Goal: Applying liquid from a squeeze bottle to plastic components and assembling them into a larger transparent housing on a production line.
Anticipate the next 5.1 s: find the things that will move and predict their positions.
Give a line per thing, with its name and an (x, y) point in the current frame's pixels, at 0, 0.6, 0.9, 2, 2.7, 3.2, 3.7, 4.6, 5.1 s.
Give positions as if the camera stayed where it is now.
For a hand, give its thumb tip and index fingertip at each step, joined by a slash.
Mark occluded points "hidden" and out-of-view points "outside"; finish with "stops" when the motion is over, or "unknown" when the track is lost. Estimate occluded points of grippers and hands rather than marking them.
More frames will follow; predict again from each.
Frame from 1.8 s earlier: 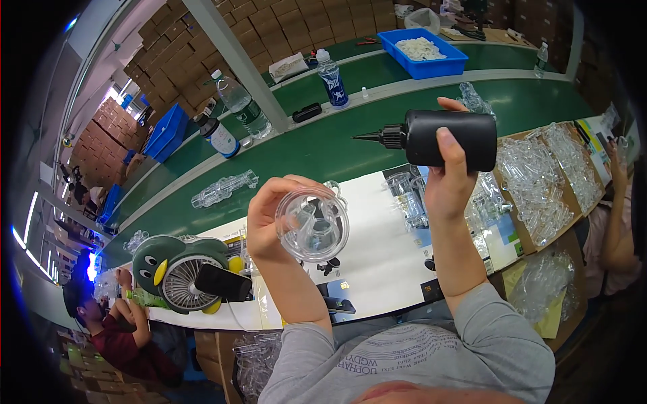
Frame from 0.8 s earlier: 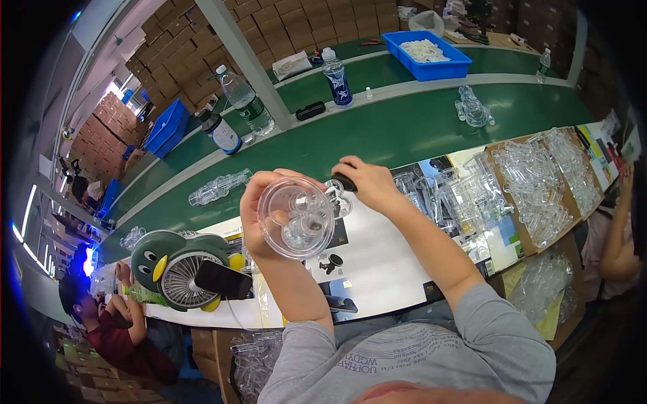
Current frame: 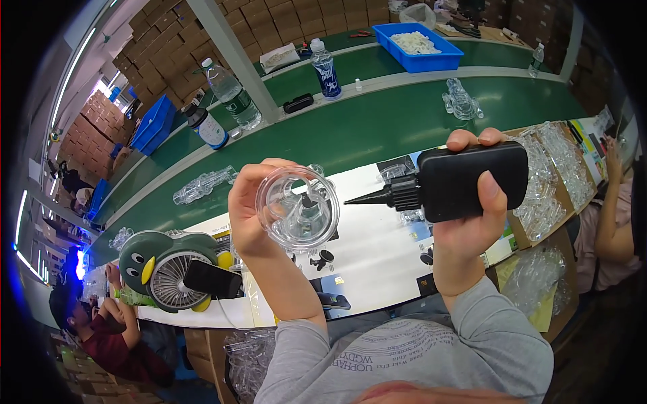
black squeeze bottle: (465, 183) (461, 186) (446, 174) (397, 138) (328, 198) (329, 203) stops
clear flared plastic part: (299, 207) (301, 211) (302, 214) (248, 162) (255, 161) (315, 154) (406, 54) (451, 90) (379, 74)
clear rocket-shaped housing with side tubes: (461, 101) (461, 101) (461, 101) (461, 101) (461, 101) (461, 101) (461, 101) (431, 99) (330, 109)
left hand: (280, 213)/(276, 171) (285, 215)/(281, 178) (286, 221)/(280, 178) (222, 158)/(216, 142) (232, 155)/(224, 138) (301, 154)/(277, 129) (261, 150)/(243, 127) (242, 157)/(234, 134) (290, 134)/(299, 130)

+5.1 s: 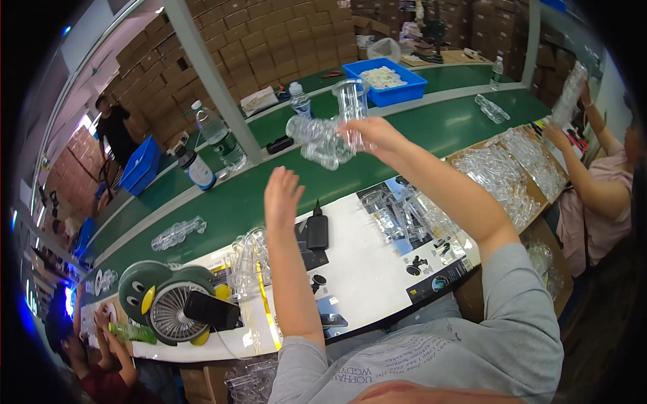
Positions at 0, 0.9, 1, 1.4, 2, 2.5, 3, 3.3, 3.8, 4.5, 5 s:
clear flared plastic part: (353, 111) (344, 167) (341, 184) (332, 212) (332, 227) (329, 227) (329, 228) (328, 227) (327, 231) (325, 238) (319, 254)
clear rocket-shaped housing with side tubes: (320, 139) (265, 175) (261, 184) (236, 225) (242, 236) (241, 236) (238, 239) (237, 240) (236, 244) (235, 253) (235, 282)
left hand: (279, 170)/(285, 166) (213, 195)/(222, 173) (210, 195)/(222, 177) (177, 229)/(184, 203) (162, 256)/(165, 220) (163, 255)/(167, 219) (163, 258)/(166, 223) (162, 260)/(166, 225) (164, 263)/(164, 225) (163, 262)/(162, 228) (175, 334)/(146, 260)
right hand: (347, 124)/(342, 127) (337, 203)/(318, 169) (338, 220)/(315, 181) (357, 229)/(336, 188) (349, 232)/(334, 209) (349, 233)/(332, 207) (348, 237)/(330, 209) (344, 237)/(330, 208) (341, 245)/(329, 215) (342, 254)/(320, 216) (332, 257)/(309, 234)

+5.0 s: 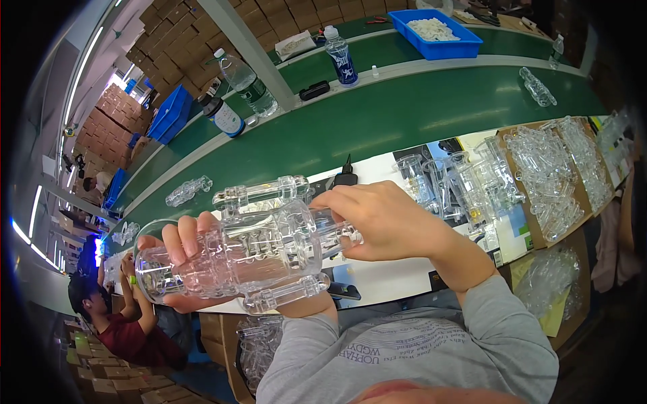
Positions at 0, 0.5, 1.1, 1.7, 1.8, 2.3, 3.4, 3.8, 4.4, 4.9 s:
black squeeze bottle: (346, 179) (346, 179) (346, 179) (346, 179) (346, 179) (346, 179) (347, 198) (326, 188) (424, 110) (438, 108)
clear flared plastic part: (332, 232) (330, 233) (335, 234) (350, 128) (352, 125) (365, 117) (364, 127) stops
clear rocket-shaped housing with side tubes: (238, 252) (239, 256) (235, 254) (305, 117) (320, 121) (339, 125) (327, 132) stops
clear flared plastic part: hidden hidden hidden hidden hidden hidden hidden (290, 207) (301, 157) (295, 163)
left hand: (168, 312)/(140, 238) (167, 319)/(144, 244) (159, 310)/(144, 238) (163, 254)/(150, 247) (163, 254)/(150, 249) (163, 263)/(150, 258) (232, 178)/(230, 174) (276, 187)/(267, 188) (263, 141)/(263, 139) (267, 134)/(283, 129)
right hand: (349, 233)/(324, 206) (345, 231)/(328, 213) (346, 228)/(326, 209) (373, 137)/(369, 113) (374, 134)/(371, 113) (382, 129)/(376, 108) (348, 187)/(340, 186) (345, 180)/(326, 171) (419, 101)/(409, 90) (443, 100)/(422, 89)

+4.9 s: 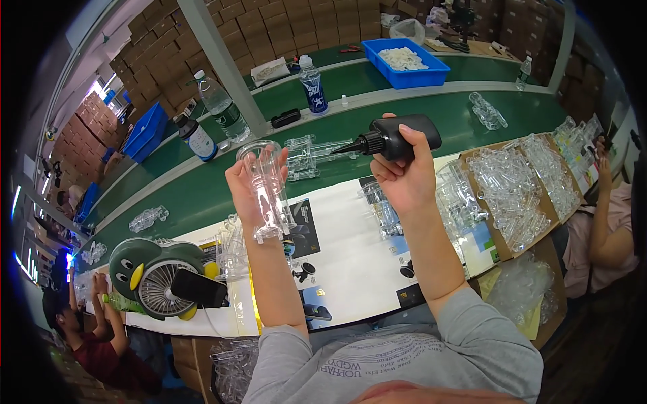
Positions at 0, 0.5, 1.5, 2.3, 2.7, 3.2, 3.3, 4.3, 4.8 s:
black squeeze bottle: (400, 137) (413, 142) (411, 158) (416, 160) (418, 165) (412, 172) (411, 173) (417, 170) (420, 168)
clear flared plastic part: (267, 189) (292, 169) (287, 174) (295, 166) (295, 163) (300, 170) stops
left hand: (241, 160)/(256, 156) (308, 178)/(271, 130) (306, 168)/(261, 135) (313, 182)/(278, 138) (322, 174)/(291, 142) (324, 175)/(297, 147) stops
right hand: (406, 129)/(387, 119) (414, 131)/(395, 118) (402, 152)/(405, 126) (408, 154)/(406, 126) (407, 159)/(412, 129) (398, 170)/(400, 139) (397, 170)/(399, 139) unknown

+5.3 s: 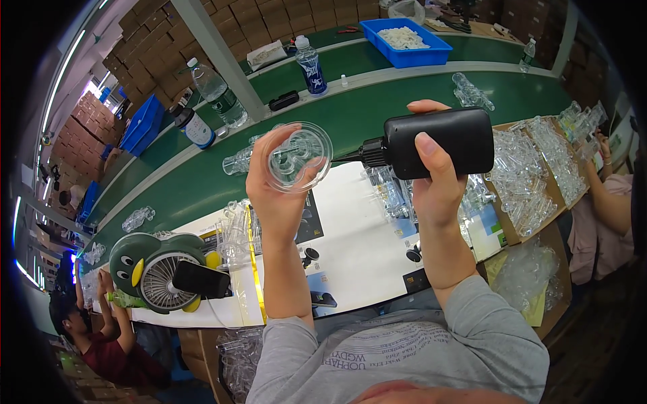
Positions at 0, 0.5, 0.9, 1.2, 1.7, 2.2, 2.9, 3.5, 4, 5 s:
black squeeze bottle: (434, 144) (438, 142) (442, 139) (444, 137) (441, 132) (439, 133) (440, 135) (441, 137) (442, 142) (441, 146)
clear flared plastic part: (298, 159) (300, 161) (303, 163) (308, 164) (312, 165) (306, 161) (305, 158) (305, 167) (306, 186) (312, 215)
left hand: (324, 159)/(293, 131) (325, 161)/(296, 132) (327, 163)/(300, 133) (329, 165)/(304, 134) (316, 178)/(306, 137) (307, 176)/(289, 137) (300, 170)/(289, 134) (295, 171)/(287, 136) (292, 189)/(292, 151) (296, 208)/(309, 182)
right hand: (419, 141)/(418, 108) (427, 134)/(426, 102) (431, 132)/(431, 101) (433, 129)/(435, 99) (430, 123)/(430, 98) (427, 126)/(426, 101) unknown

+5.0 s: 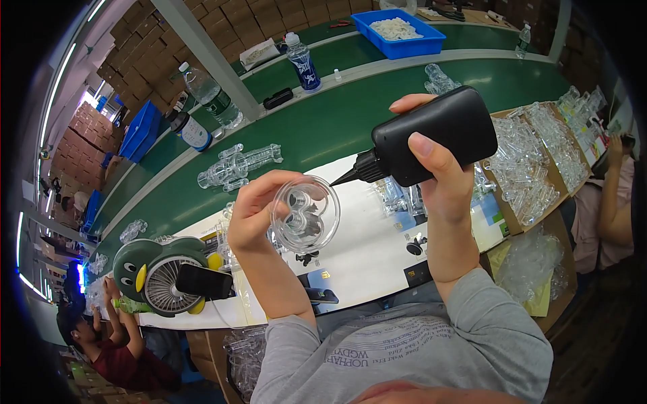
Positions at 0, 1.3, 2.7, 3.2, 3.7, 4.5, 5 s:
black squeeze bottle: (430, 137) hidden (422, 152) (419, 158) (416, 162) (424, 151) (354, 130)
clear flared plastic part: (304, 214) (313, 228) (323, 238) (325, 238) (326, 236) (323, 234) (221, 164)
left hand: (288, 208)/(301, 180) (295, 221)/(317, 194) (309, 230)/(333, 212) (314, 231)/(336, 214) (320, 227)/(337, 213) (313, 225)/(332, 211) (194, 164)/(193, 145)

